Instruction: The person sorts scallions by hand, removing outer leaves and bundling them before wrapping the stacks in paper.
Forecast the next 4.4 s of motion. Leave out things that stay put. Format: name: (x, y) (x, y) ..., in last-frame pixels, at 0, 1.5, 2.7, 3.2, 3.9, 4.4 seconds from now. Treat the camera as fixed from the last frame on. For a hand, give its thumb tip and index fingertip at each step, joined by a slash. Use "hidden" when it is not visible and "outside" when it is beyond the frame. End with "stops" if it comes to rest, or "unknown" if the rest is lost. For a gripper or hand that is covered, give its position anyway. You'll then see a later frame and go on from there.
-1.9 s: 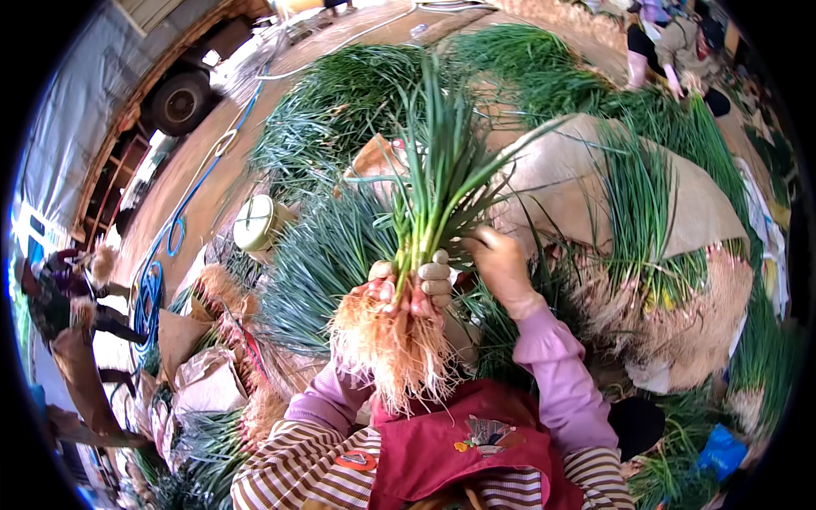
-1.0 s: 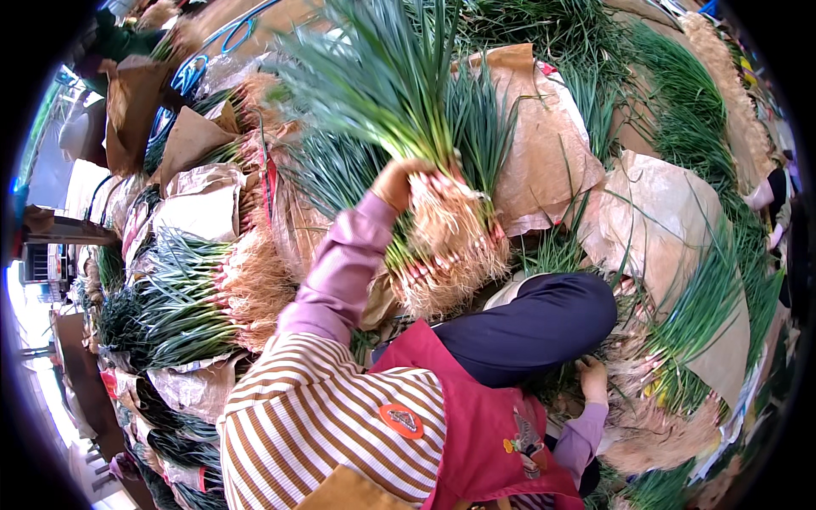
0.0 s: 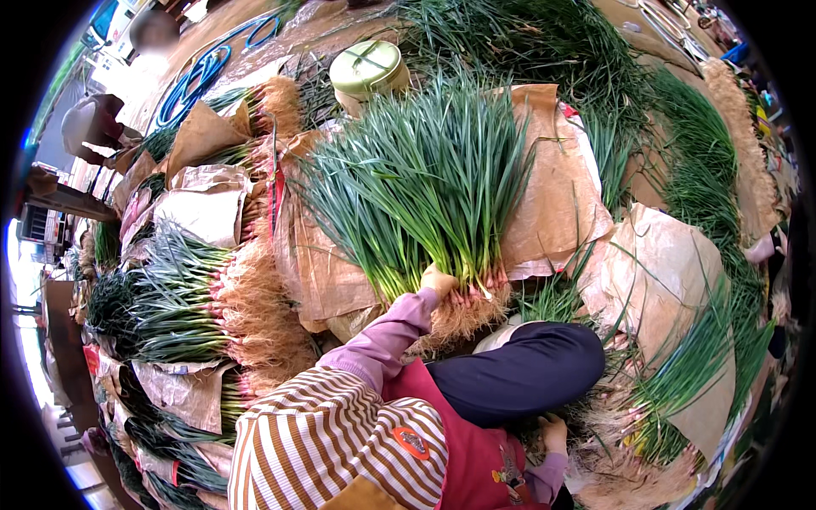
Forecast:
bunch of scallions: hidden hidden (622, 396) (601, 367) (611, 380) (612, 343)
left hand: (459, 281)/(446, 264) (601, 248)/(614, 226) (588, 415)/(600, 410) (586, 403)/(596, 396) (587, 406)/(592, 401) (593, 387)/(599, 378)
right hand: (540, 418)/(542, 414) (622, 444)/(627, 440) (540, 448)/(542, 445) (607, 423)/(607, 428) (574, 418)/(573, 419) (637, 376)/(635, 373)

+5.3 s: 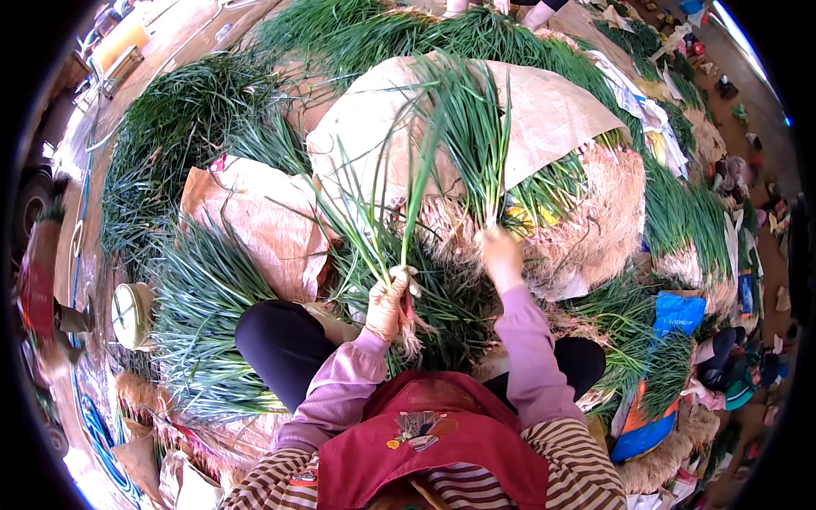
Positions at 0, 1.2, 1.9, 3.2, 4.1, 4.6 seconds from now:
bunch of scallions: (386, 249) (407, 251) (399, 243) (422, 254) (417, 256) (401, 249)
left hand: (402, 274)/(413, 273) (433, 293)/(433, 298) (431, 287)/(433, 282) (440, 294)/(445, 305) (442, 296)/(440, 300) (434, 291)/(432, 285)
right hand: (483, 235)/(483, 240) (454, 311)/(467, 309) (602, 294)/(601, 289) (464, 277)/(473, 281) (450, 278)/(448, 290) (502, 246)/(513, 240)

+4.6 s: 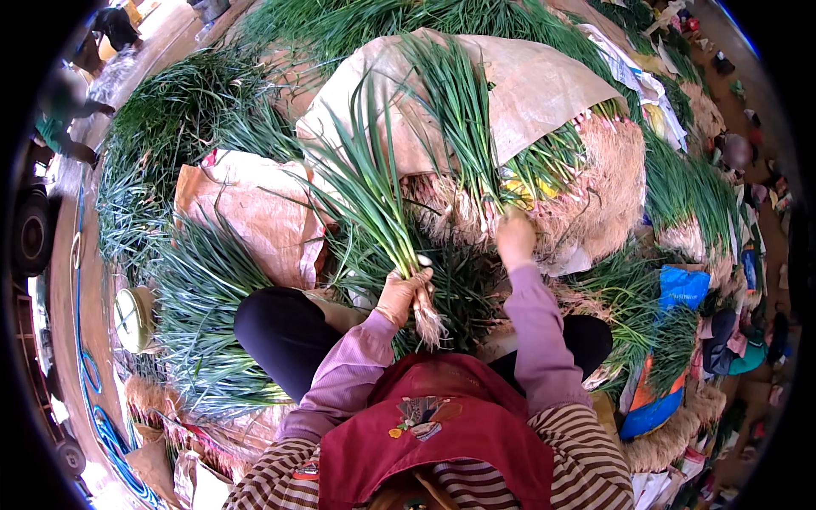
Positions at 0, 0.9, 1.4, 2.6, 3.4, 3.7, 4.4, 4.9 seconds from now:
bunch of scallions: (391, 229) (397, 242) (399, 245) (404, 233) (396, 228) (394, 227) (404, 235) (400, 237)
left hand: (428, 271)/(426, 264) (437, 288)/(432, 282) (436, 284)/(433, 284) (439, 277)/(440, 267) (428, 273)/(429, 261) (429, 276)/(424, 258) (436, 281)/(436, 275) (435, 288)/(434, 264)
right hand: (496, 220)/(506, 214) (449, 243)/(446, 253) (443, 259)/(445, 269) (602, 265)/(599, 259) (489, 199)/(488, 196) (456, 233)/(456, 238) (448, 275)/(445, 275) (487, 314)/(493, 305)

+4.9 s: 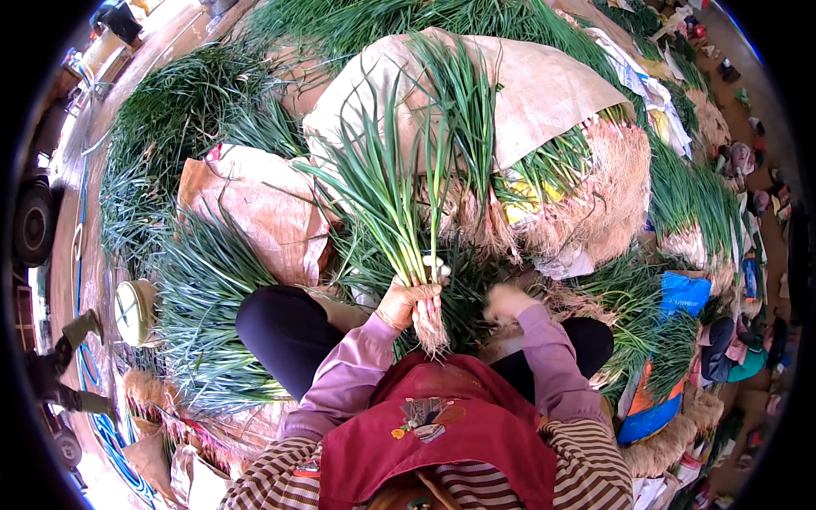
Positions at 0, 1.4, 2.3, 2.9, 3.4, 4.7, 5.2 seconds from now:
left hand: (440, 288)/(439, 263) (444, 298)/(438, 295) (439, 278)/(440, 289) (441, 276)/(436, 263) (443, 277)/(444, 274) (442, 282)/(447, 280) (443, 294)/(442, 302)
right hand: (489, 315)/(496, 307) (458, 318)/(460, 317) (436, 254)/(438, 261) (493, 193)/(502, 193) (451, 274)/(455, 284) (461, 307)/(463, 307) (436, 260)/(447, 264)

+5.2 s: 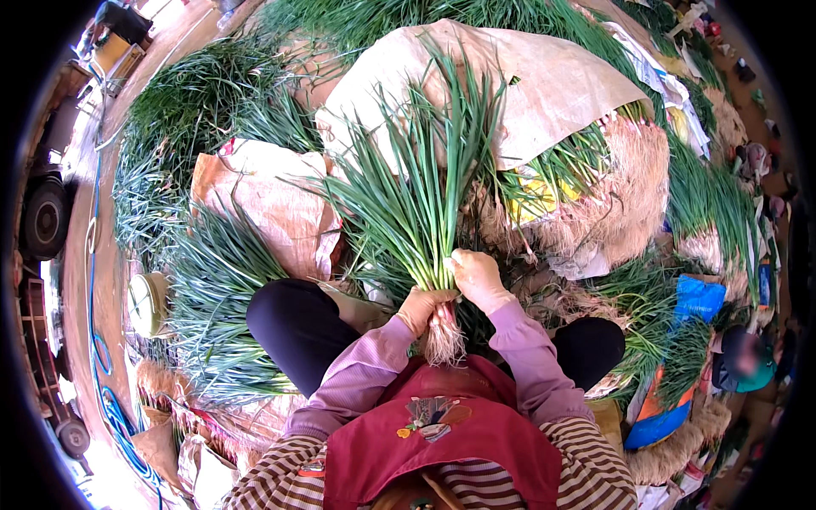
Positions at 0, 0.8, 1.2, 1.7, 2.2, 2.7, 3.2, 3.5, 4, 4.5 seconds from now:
bunch of scallions: (427, 236) (411, 227) (371, 213) (404, 218) (409, 229) (399, 234) (395, 240) (386, 236) (399, 233) (390, 238)
left hand: (454, 293)/(452, 302) (426, 279)/(435, 243) (402, 261)/(415, 244) (440, 276)/(439, 265) (440, 279)/(440, 282) (424, 273)/(426, 275) (417, 283)/(419, 285) (420, 285)/(422, 267) (430, 281)/(431, 257) (415, 277)/(419, 268)
right hand: (447, 258)/(458, 263) (498, 207)/(511, 189) (479, 313)/(479, 312) (490, 168)/(497, 168) (440, 261)/(449, 264) (471, 231)/(468, 240) (430, 252)/(428, 258) (478, 203)/(486, 205) (448, 233)/(457, 236) (455, 224)/(461, 225)

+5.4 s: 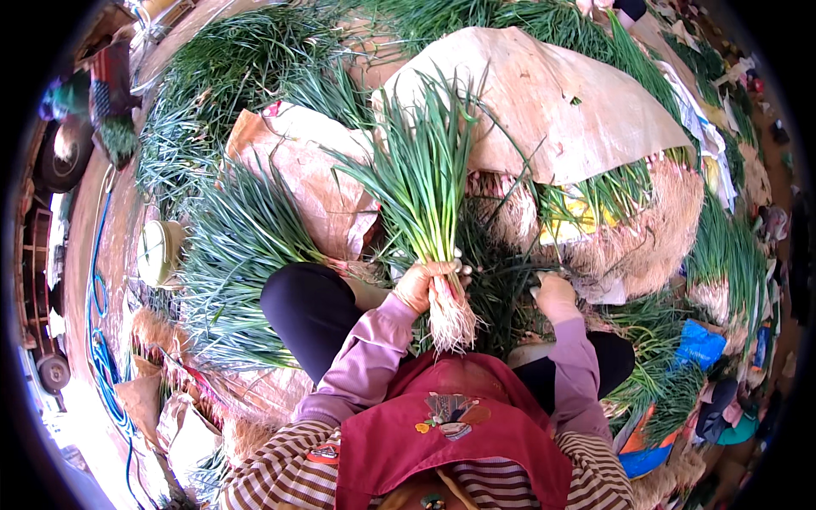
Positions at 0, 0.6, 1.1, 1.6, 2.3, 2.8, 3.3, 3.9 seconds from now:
bunch of scallions: (431, 223) (398, 216) (308, 217) (163, 304) (277, 325) (257, 328) hidden hidden
heap of loose scallion leaves: (474, 278) (474, 278) (474, 278) (474, 278) (474, 278) (474, 278) (474, 278) (442, 259)
left hand: (453, 265)/(458, 256) (418, 238)/(425, 230) (288, 266)/(298, 242) (160, 327)/(161, 297) (323, 338)/(315, 340) (260, 276)/(254, 269) (235, 242)/(222, 233) (442, 296)/(442, 293)
right hand: (524, 285)/(529, 274) (518, 331)/(509, 338) (457, 244)/(462, 223) (477, 262)/(471, 257) (504, 286)/(505, 279) (500, 293)/(503, 286) (508, 321)/(511, 318) (444, 307)/(468, 269)

